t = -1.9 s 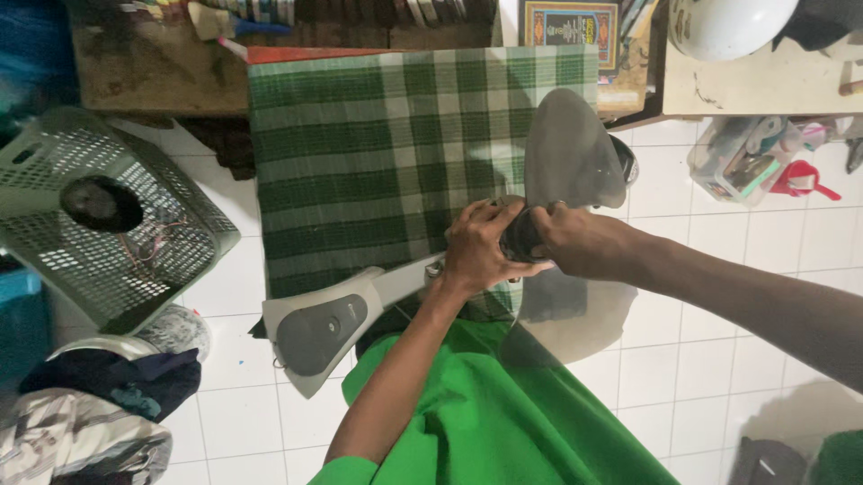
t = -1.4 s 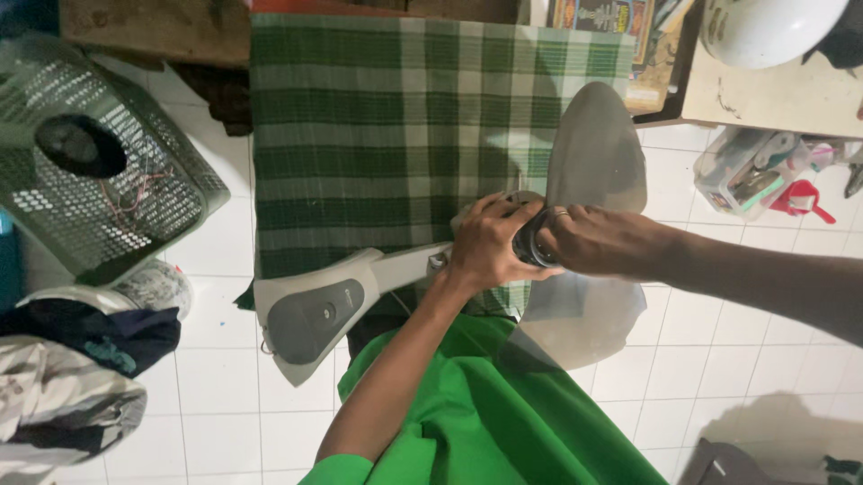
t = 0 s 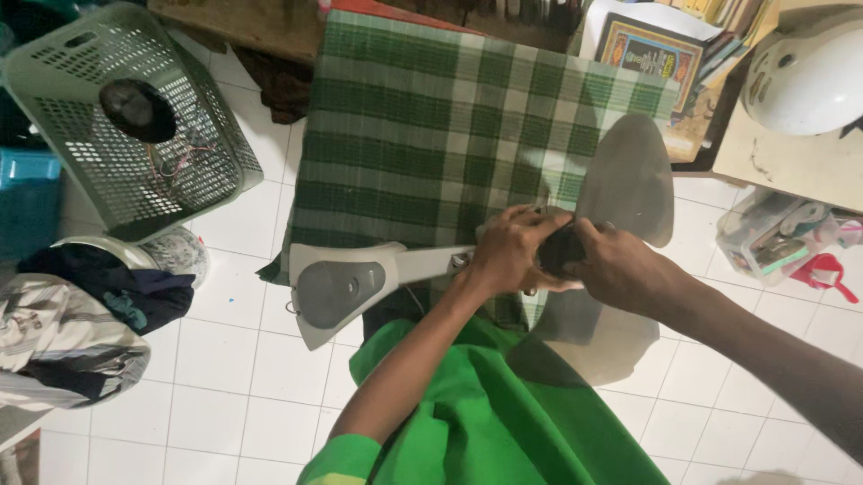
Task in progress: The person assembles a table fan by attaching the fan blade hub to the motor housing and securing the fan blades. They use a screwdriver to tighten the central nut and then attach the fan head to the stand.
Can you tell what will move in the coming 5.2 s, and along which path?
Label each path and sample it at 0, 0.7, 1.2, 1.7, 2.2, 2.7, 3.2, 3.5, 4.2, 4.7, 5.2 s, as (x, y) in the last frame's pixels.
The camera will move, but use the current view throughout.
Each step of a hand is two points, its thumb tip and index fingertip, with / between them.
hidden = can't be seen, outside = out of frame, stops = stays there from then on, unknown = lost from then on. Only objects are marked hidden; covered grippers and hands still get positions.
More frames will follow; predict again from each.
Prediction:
grey table fan with dark blades: (519, 256) (555, 252) (555, 247) (538, 233) (567, 274) (575, 320) (550, 324) (554, 340) (585, 313) (535, 319) (520, 296)
dark-handled screwdriver: hidden (571, 279) (571, 279) (571, 279) (571, 279) (571, 279) (571, 279) (571, 279) (571, 279) (571, 279) (577, 183)
left hand: (574, 287)/(567, 216) (496, 305)/(487, 254) (424, 268)/(414, 240) (406, 288)/(404, 265) (444, 328)/(452, 314) (572, 304)/(580, 256) (551, 297)/(573, 299) (540, 336)/(565, 333) (578, 385)/(583, 360) (549, 392)/(554, 356) (525, 392)/(539, 344)
right hand: (571, 268)/(587, 242) (616, 273)/(626, 233) (541, 316)/(544, 301) (480, 262)/(506, 242) (494, 301)/(516, 287) (509, 353)/(556, 332) (505, 364)/(554, 361) (514, 392)/(584, 389) (527, 399)/(596, 381) (589, 290)/(583, 287) (572, 205)/(584, 185)

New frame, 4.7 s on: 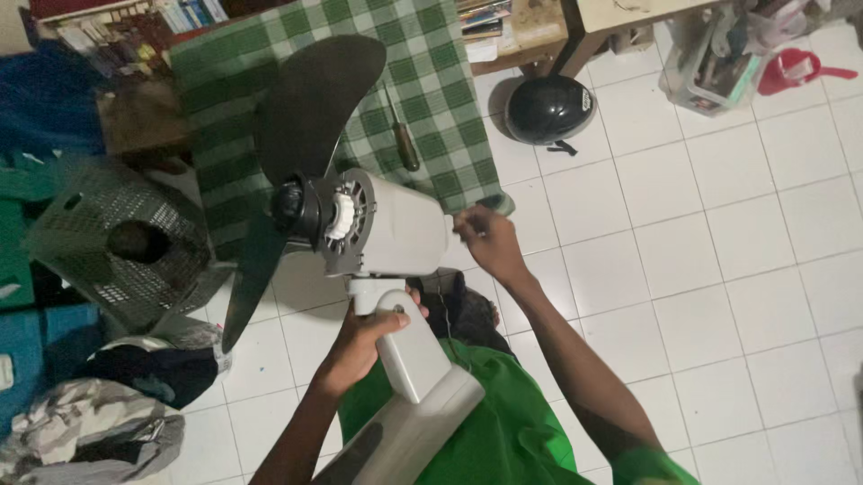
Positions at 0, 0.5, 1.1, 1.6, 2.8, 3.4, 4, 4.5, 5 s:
grey table fan with dark blades: (367, 263) (327, 246) (353, 213) (368, 201) (340, 209) (382, 212) (464, 260) (464, 254) (504, 286)
dark-handled screwdriver: (401, 133) (431, 141) (426, 213) (416, 213) (442, 189) hidden hidden (278, 84) (278, 84)
left hand: (406, 322)/(411, 290) (367, 327)/(374, 282) (376, 285)/(387, 252) (377, 268)/(387, 247) (362, 273)/(372, 246) (393, 279)/(406, 248) (441, 336)/(451, 321) (375, 315)/(423, 290) (410, 319)/(462, 302)
right hand: (460, 224)/(459, 225) (438, 164)/(447, 143) (478, 297)/(432, 247) (495, 310)/(433, 251) (469, 236)/(459, 202) (458, 134)/(420, 131) (570, 221)/(542, 209) (565, 289)/(555, 250) (446, 295)/(522, 308)

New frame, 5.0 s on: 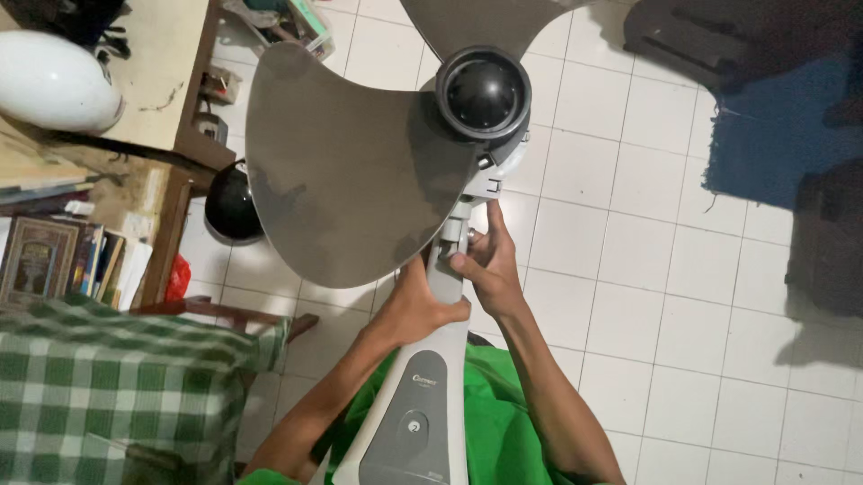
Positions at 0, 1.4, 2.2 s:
grey table fan with dark blades: (458, 195) outside outside
left hand: (469, 305)/(463, 246) (116, 122)/(87, 44) outside
right hand: (453, 257)/(485, 188) (210, 84)/(193, 74) (529, 72)/(531, 62)

